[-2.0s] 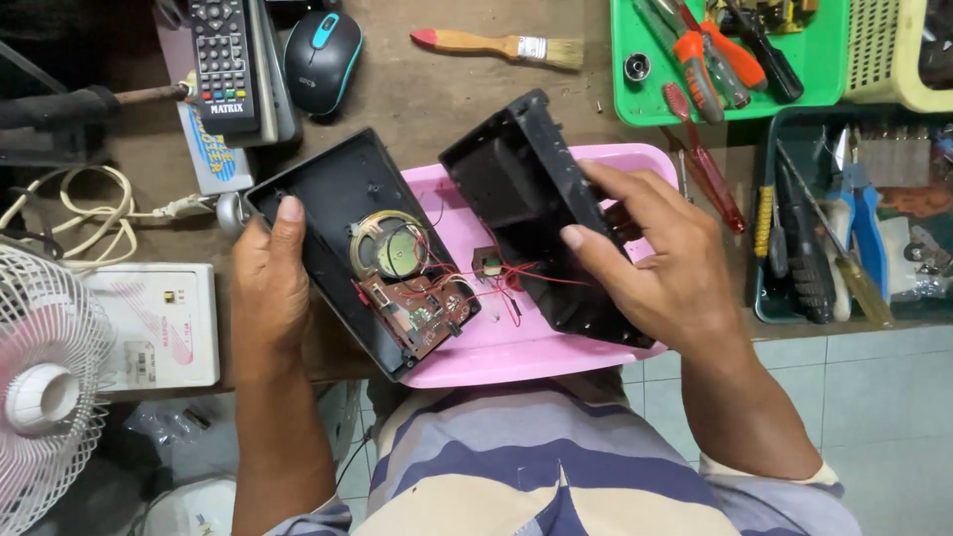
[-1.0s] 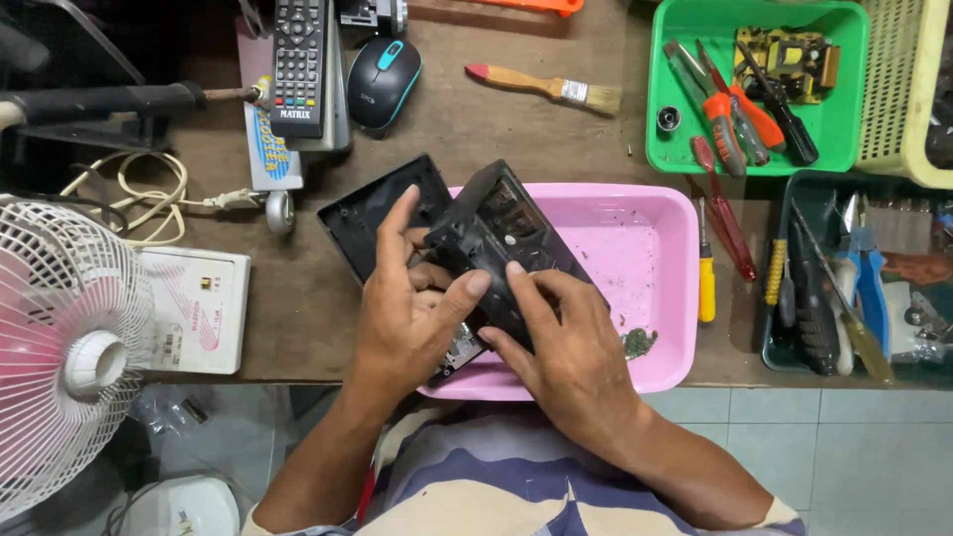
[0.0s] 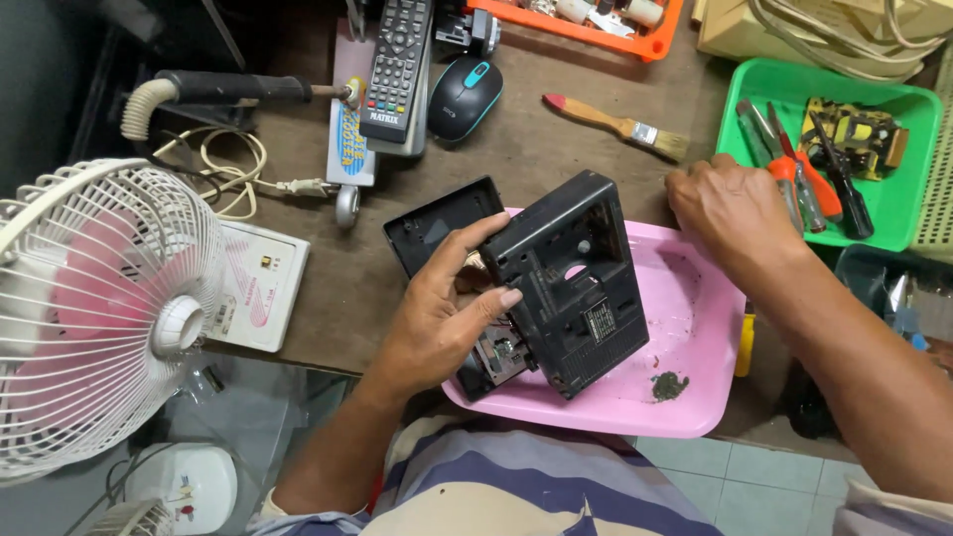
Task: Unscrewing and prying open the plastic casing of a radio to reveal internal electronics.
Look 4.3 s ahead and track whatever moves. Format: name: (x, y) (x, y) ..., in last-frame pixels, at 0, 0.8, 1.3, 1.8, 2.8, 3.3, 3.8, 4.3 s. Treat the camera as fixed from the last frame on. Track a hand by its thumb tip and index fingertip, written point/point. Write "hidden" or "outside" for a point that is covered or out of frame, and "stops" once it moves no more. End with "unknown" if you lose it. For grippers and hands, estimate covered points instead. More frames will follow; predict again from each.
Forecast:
black radio back cover: (569, 283) (570, 272) (599, 259) (586, 266) (614, 292) (674, 290) (692, 287) (703, 252)
left hand: (515, 292)/(509, 222) (496, 279)/(489, 209) (525, 250)/(516, 180) (515, 230)/(511, 167) (485, 273)/(421, 195) (442, 283)/(431, 267) (421, 302)/(417, 288) (418, 320)/(410, 306)
right hand: (699, 192)/(698, 203) (688, 291)/(684, 283) (688, 296)/(680, 252) (671, 306)/(653, 274) (645, 404)/(658, 272) (743, 393)/(671, 282) (769, 389)/(696, 271) (745, 363)/(696, 267)

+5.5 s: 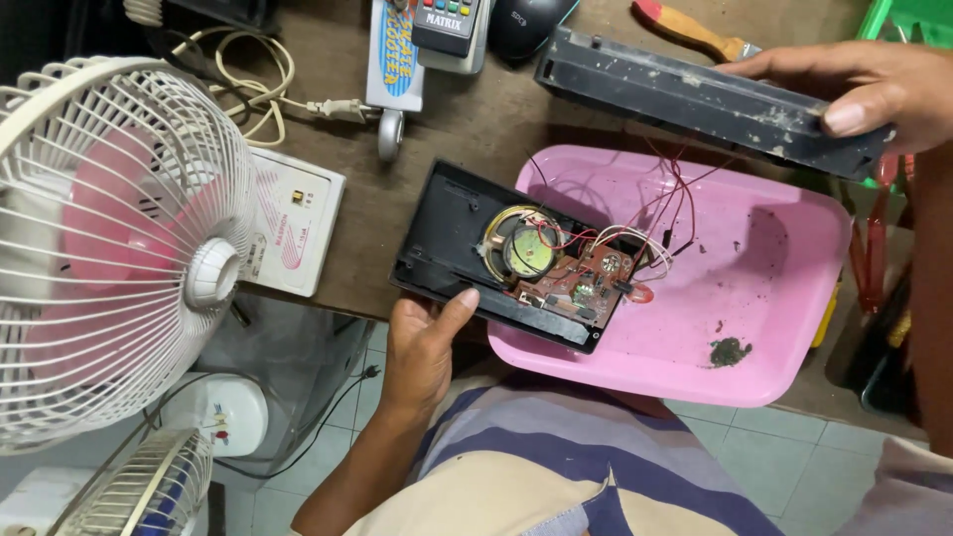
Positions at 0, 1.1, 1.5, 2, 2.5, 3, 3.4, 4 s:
radio front half with speaker and circuit board: (515, 256) (531, 271) (531, 271) (531, 271) (531, 271) (551, 273) stops
small wired transformer: (631, 250) (631, 250) (631, 250) (631, 250) (654, 270) (684, 277) (683, 270) (708, 262)
left hand: (477, 291)/(480, 265) (495, 261)/(475, 240) (523, 247)/(508, 244) (542, 241)/(538, 210) (556, 241)/(560, 192) (549, 229)/(565, 188) (562, 230)/(575, 185) (569, 232)/(580, 179)

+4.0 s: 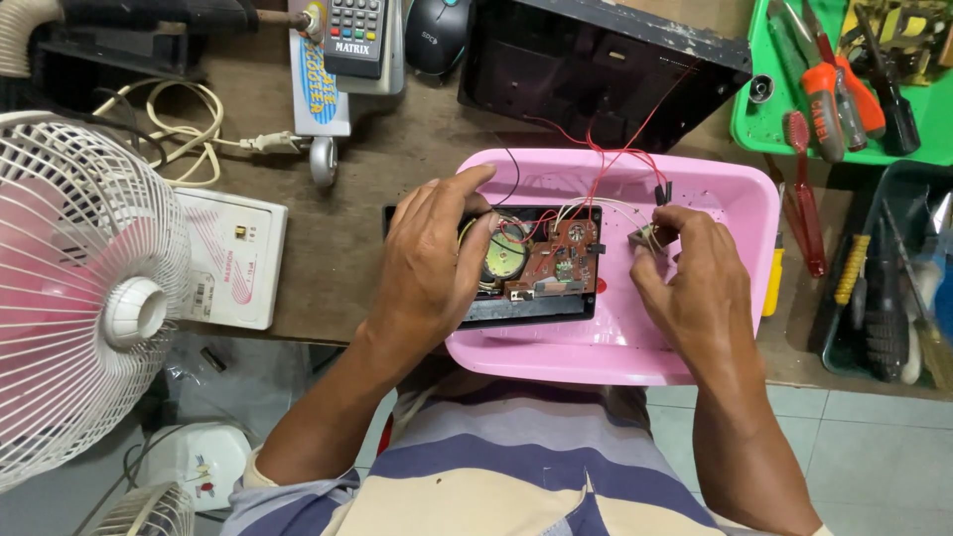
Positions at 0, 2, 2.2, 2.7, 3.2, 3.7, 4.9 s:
black radio back cover: (599, 69) hidden (609, 70) (592, 72) (581, 71) (580, 70) (569, 83)
right hand: (647, 249)/(660, 216) (655, 262)/(638, 269) (660, 261)/(643, 271) (664, 258)/(650, 269) (663, 251)/(646, 260) (662, 247)/(645, 254) (741, 187)/(727, 197)

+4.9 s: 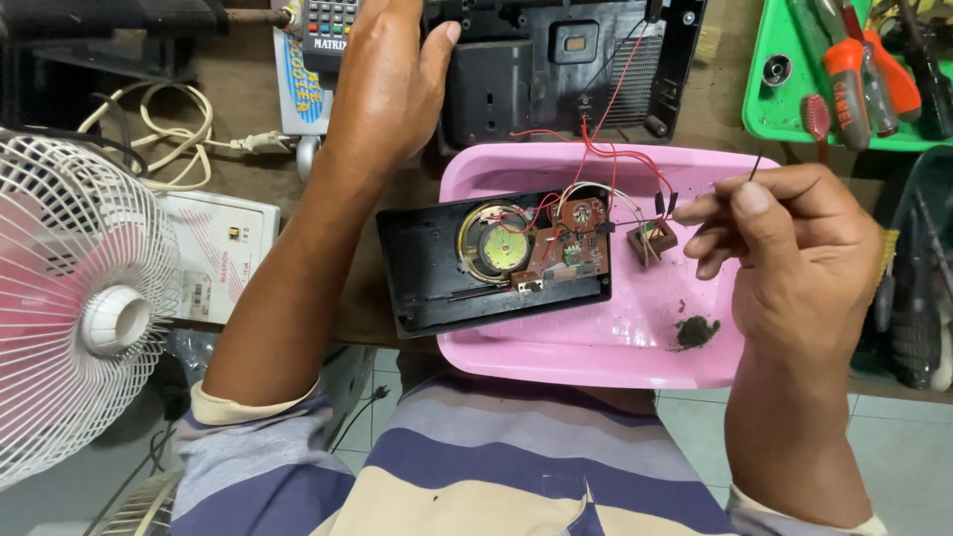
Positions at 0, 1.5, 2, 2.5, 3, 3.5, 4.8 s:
black radio back cover: (566, 71) (559, 54) (559, 54) (559, 54) (559, 54) (560, 57) (573, 111)
radio front half with speaker and circuit board: (494, 262) (494, 262) (494, 262) (494, 262) (494, 262) (498, 255) (528, 278)
left hand: (449, 26)/outside (485, 156)/(488, 161) (442, 136)/(453, 146) (374, 106)/(389, 107) (368, 195)/(356, 162) (395, 235)/(397, 197) (415, 212)/(410, 166)
right hand: (743, 185)/(729, 195) (765, 202)/(755, 201) (807, 197)/(796, 204) (798, 190)/(792, 198) (713, 109)/(722, 78) (678, 70)/(717, 103) (710, 125)/(709, 134)

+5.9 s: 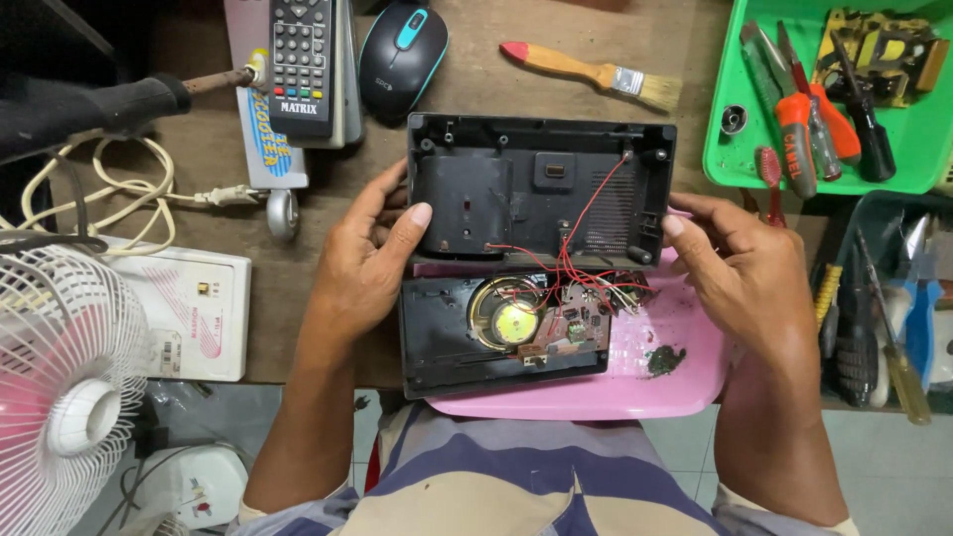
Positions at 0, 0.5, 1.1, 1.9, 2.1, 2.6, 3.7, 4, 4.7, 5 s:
black radio back cover: (539, 189) (540, 190) (539, 192) (550, 180) (556, 171) (555, 157) (539, 143) stops
left hand: (423, 212)/(415, 161) (423, 213)/(412, 164) (428, 220)/(413, 167) (447, 220)/(416, 140) (447, 217)/(413, 129) (456, 203)/(411, 114) (447, 185)/(418, 117) stops
right hand: (672, 221)/(668, 200) (659, 237)/(651, 217) (676, 233)/(673, 209) (666, 238)/(670, 199) (669, 234)/(675, 198) (667, 222)/(672, 183) (589, 329)/(590, 312) (581, 314)/(581, 291) (544, 277)/(543, 234) (581, 282)/(572, 277)

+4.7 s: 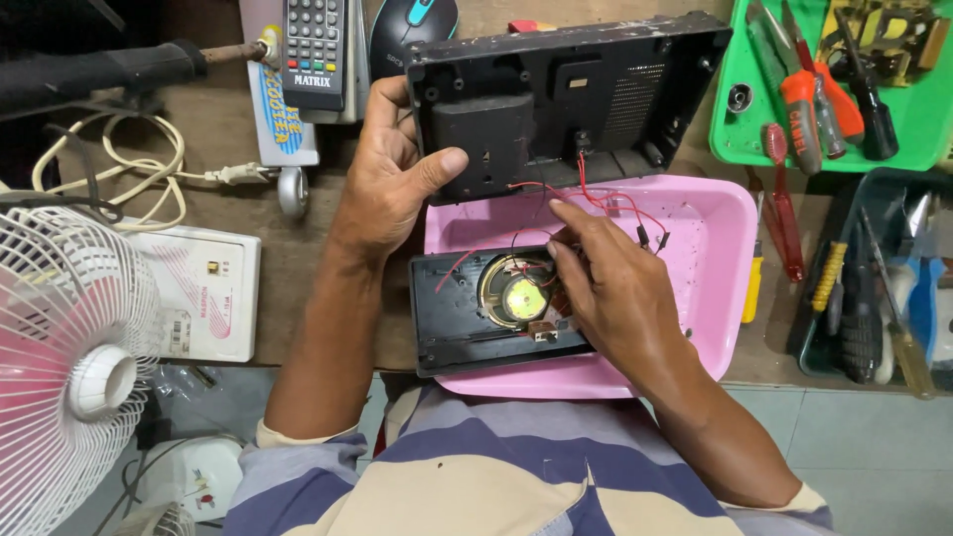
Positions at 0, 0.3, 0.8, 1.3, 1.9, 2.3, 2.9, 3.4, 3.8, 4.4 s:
black radio back cover: (558, 109) (559, 112) (562, 135) (551, 187) (548, 216) (543, 229) stops
left hand: (461, 154)/(434, 83) (457, 151)/(435, 85) (458, 152)/(435, 99) (454, 201)/(432, 160) (454, 229)/(435, 203) (452, 240)/(435, 213) stops
right hand: (557, 247)/(556, 204) (594, 252)/(584, 247) (656, 248)/(643, 221) (691, 240)/(681, 269) (669, 234)/(671, 265) (661, 238)/(666, 270) (656, 248)/(666, 278) stops

